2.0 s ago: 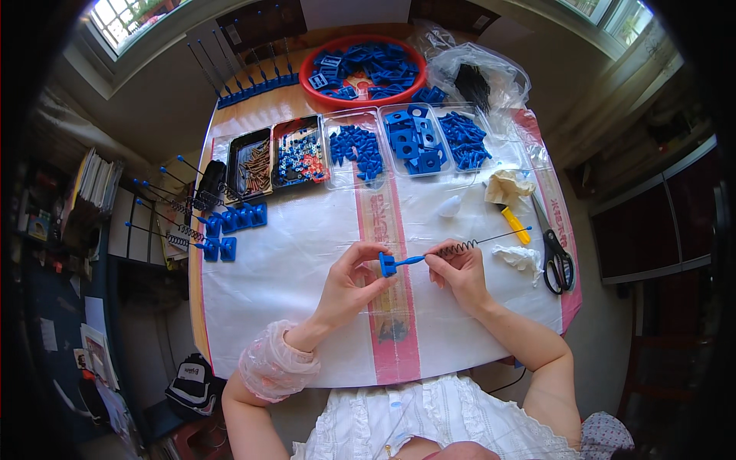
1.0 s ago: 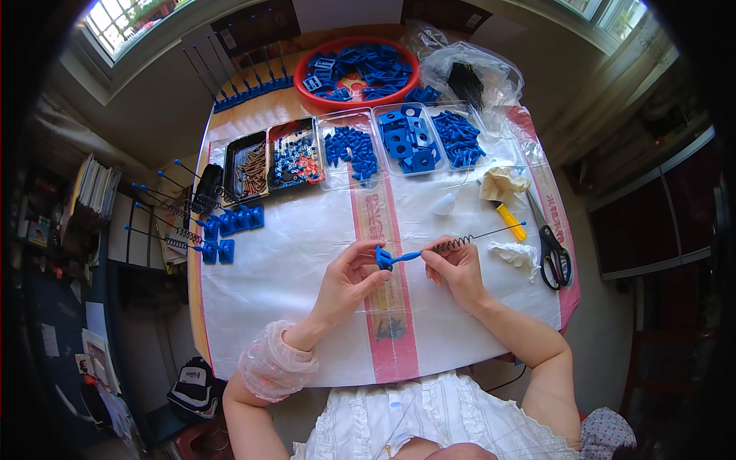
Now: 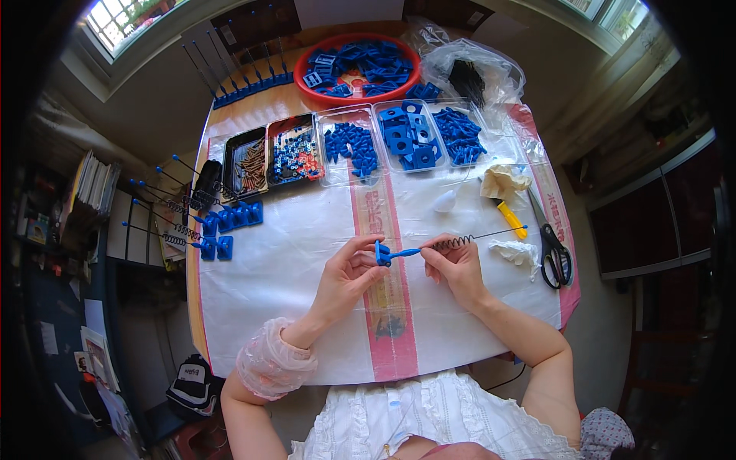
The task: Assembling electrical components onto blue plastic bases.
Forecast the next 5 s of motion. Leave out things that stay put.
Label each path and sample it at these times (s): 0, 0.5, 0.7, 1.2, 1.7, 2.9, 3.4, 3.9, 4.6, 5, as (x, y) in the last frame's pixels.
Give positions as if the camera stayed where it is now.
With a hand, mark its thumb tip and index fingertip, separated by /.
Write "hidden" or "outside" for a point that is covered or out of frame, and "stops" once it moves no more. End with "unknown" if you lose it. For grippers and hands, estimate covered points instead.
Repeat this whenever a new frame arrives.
spring antenna on blue base: (383, 254) (384, 254) (383, 254) (383, 255) (383, 255) (381, 257) (383, 256) (385, 255) (353, 251) (307, 230)
left hand: (385, 271)/(382, 237) (384, 271)/(381, 238) (385, 271)/(382, 238) (385, 270)/(382, 239) (386, 270)/(383, 240) (383, 273)/(380, 240) (384, 272)/(381, 240) (390, 275)/(382, 236) (367, 256)/(373, 246) (317, 229)/(325, 226)
right hand: (424, 250)/(421, 251) (423, 251)/(421, 252) (423, 250)/(421, 251) (423, 250)/(420, 251) (423, 250)/(422, 252) (419, 252)/(418, 254) (420, 251)/(420, 254) (425, 251)/(424, 253) (423, 254)/(417, 241) (479, 210)/(470, 204)

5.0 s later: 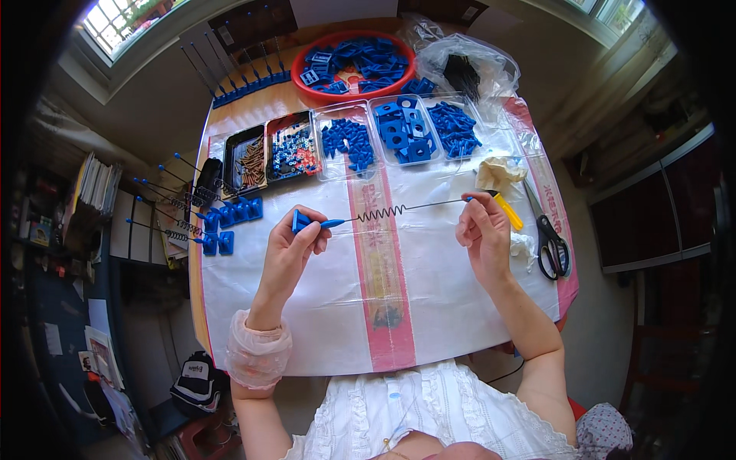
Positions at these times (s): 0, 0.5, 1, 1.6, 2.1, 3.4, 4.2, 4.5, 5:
spring antenna on blue base: (304, 223) (310, 224) (319, 228) (362, 258) (381, 259) (387, 256) (396, 265) (390, 277) (386, 277)
left hand: (314, 222)/(321, 219) (321, 224)/(327, 223) (330, 228)/(338, 226) (363, 244)/(381, 253) (375, 250)/(394, 244) (386, 270)/(387, 241) (395, 280)/(395, 251) (399, 281)/(407, 262) (402, 280)/(407, 267)
right hand: (472, 201)/(464, 196) (476, 202)/(471, 200) (486, 199)/(481, 197) (414, 267)/(409, 248) (421, 252)/(419, 249) (418, 252)/(417, 248) (422, 262)/(422, 254) (410, 278)/(410, 270) (412, 276)/(410, 265)

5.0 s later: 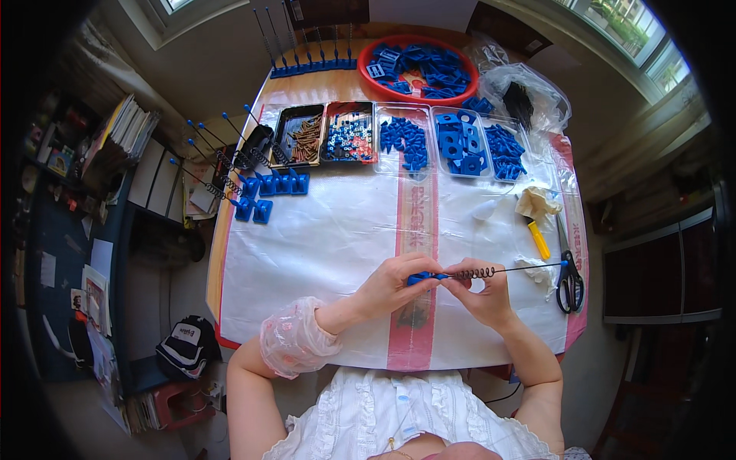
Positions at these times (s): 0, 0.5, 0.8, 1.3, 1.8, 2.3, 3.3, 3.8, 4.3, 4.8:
spring antenna on blue base: (421, 278) (421, 274) (421, 268) (401, 202) (347, 91) (345, 75) (351, 76) stops
left hand: (435, 283)/(443, 272) (433, 279)/(441, 267) (432, 274)/(440, 261) (393, 238)/(362, 190) (369, 232)/(366, 211) (366, 227)/(368, 218) unknown
right hand: (445, 282)/(446, 271) (472, 267)/(476, 257) (468, 264)/(472, 251) (434, 168)/(438, 161) (352, 43)/(353, 44) (337, 39)/(341, 37) (345, 40)/(351, 38) (345, 38)/(350, 36) (344, 39)/(351, 36) (288, 84)/(286, 79)

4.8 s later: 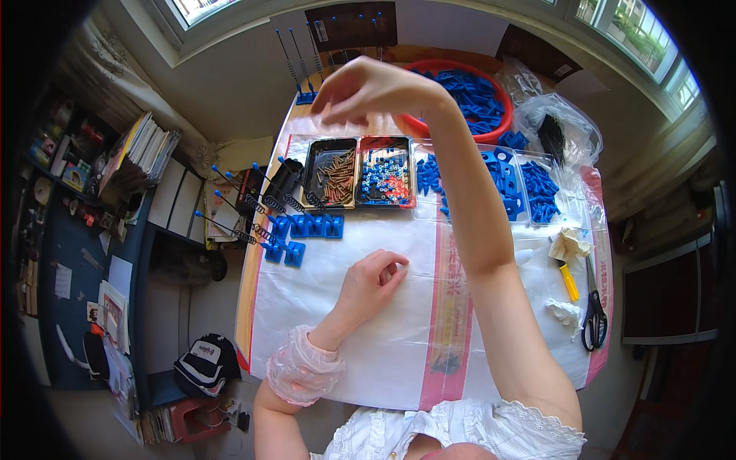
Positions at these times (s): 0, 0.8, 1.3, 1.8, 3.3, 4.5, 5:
spring antenna on blue base: (333, 227) (335, 242) (345, 109) (369, 103) hidden (372, 103) (372, 103)
spring antenna on blue base: (316, 227) (316, 227) (316, 227) (316, 227) (312, 224) (357, 103) (358, 103)
right hand: (323, 125)/(319, 116) (299, 173)/(311, 168) (331, 48)/(342, 49) (352, 45)/(361, 47) (275, 125)/(283, 128) (336, 50)/(340, 47) (344, 49)/(340, 47)

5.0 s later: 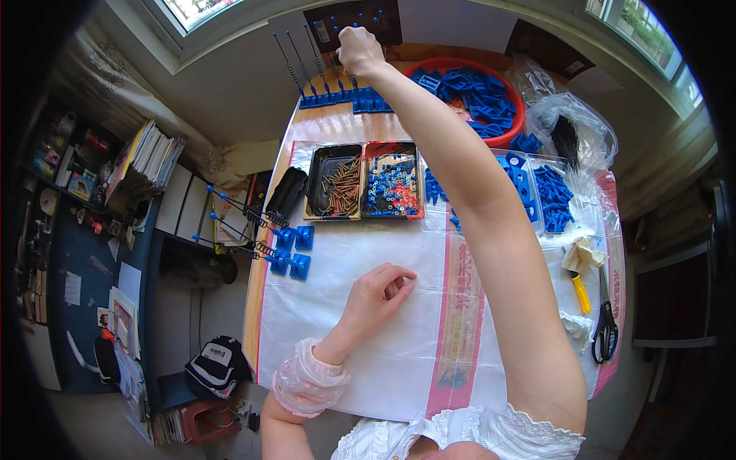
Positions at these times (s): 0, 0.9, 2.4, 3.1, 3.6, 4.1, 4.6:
spring antenna on blue base: (304, 237) (304, 237) (339, 112) (348, 108) stops
spring antenna on blue base: (285, 238) (285, 238) (285, 238) (285, 238) (285, 238) (285, 238) (271, 201)
right hand: (345, 50)/(341, 48) (266, 142)/(268, 129) (311, 67)/(316, 64) (323, 57)/(330, 55) (256, 166)/(253, 155) (241, 212)/(246, 206) (232, 129)/(239, 125)

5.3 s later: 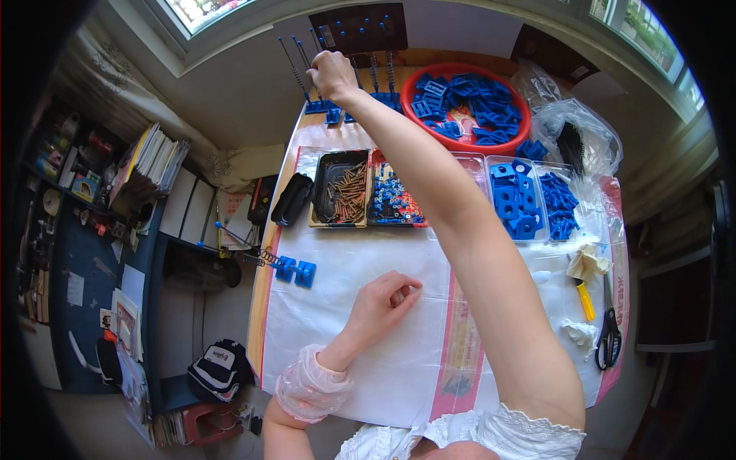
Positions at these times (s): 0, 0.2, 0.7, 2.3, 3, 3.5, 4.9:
spring antenna on blue base: (285, 269) (285, 269) (285, 269) (285, 269) (285, 272) (279, 137) (315, 121)
left hand: (415, 295)/(418, 286) (414, 296)/(417, 287) (414, 295)/(417, 287) (279, 319)/(279, 313) (250, 257)/(252, 246) (261, 112)/(263, 104) (314, 127)/(308, 118)
right hand: (308, 70)/(314, 71) (310, 72)/(318, 71) (320, 71)/(322, 73) (478, 358)/(468, 341) (498, 351)/(492, 338) (494, 346)/(488, 336) (488, 350)/(484, 342)

